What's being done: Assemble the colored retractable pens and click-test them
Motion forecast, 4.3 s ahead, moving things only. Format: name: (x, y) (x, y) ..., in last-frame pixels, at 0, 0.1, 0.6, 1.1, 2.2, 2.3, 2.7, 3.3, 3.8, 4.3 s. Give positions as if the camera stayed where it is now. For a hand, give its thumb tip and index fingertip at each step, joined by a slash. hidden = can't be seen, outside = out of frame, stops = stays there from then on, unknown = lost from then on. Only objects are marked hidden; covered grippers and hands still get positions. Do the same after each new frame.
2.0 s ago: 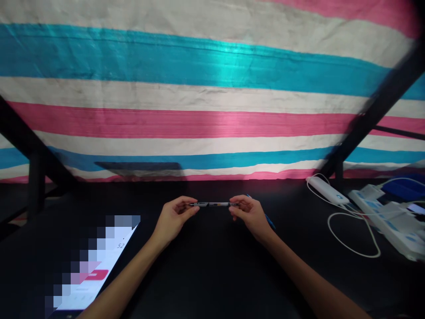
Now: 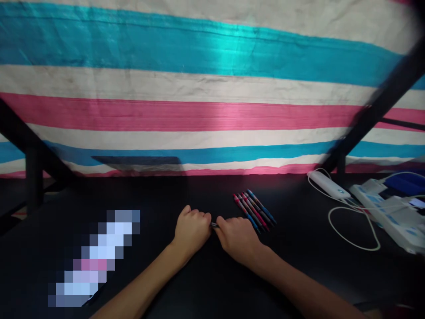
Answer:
gray retractable pen: (214, 225) (214, 225) (217, 206) (217, 209) (216, 199) (216, 200) (217, 200) (216, 201) (216, 199) (216, 192)
left hand: (204, 222)/(205, 228) (204, 224)/(205, 230) (205, 207)/(205, 201) (201, 208)/(201, 216) (201, 201)/(200, 204) (201, 202)/(201, 204) (200, 202)/(201, 202) (199, 203)/(199, 201) (198, 201)/(198, 199) (191, 196)/(191, 194)
right hand: (218, 229)/(221, 231) (220, 227)/(221, 229) (226, 207)/(227, 218) (228, 210)/(227, 220) (233, 199)/(233, 200) (233, 198)/(234, 204) (234, 202)/(236, 193) (232, 202)/(235, 195) (236, 203)/(240, 190) (243, 199)/(253, 177)

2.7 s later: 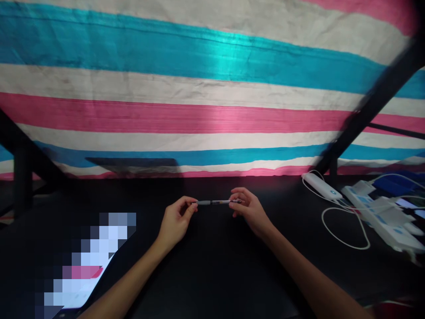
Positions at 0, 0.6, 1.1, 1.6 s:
left hand: (197, 205)/(197, 205) (196, 205)/(196, 203) (194, 204)/(194, 201) (188, 199)/(188, 196)
right hand: (231, 205)/(233, 195) (229, 204)/(231, 197) (232, 205)/(236, 192) (239, 201)/(249, 179)

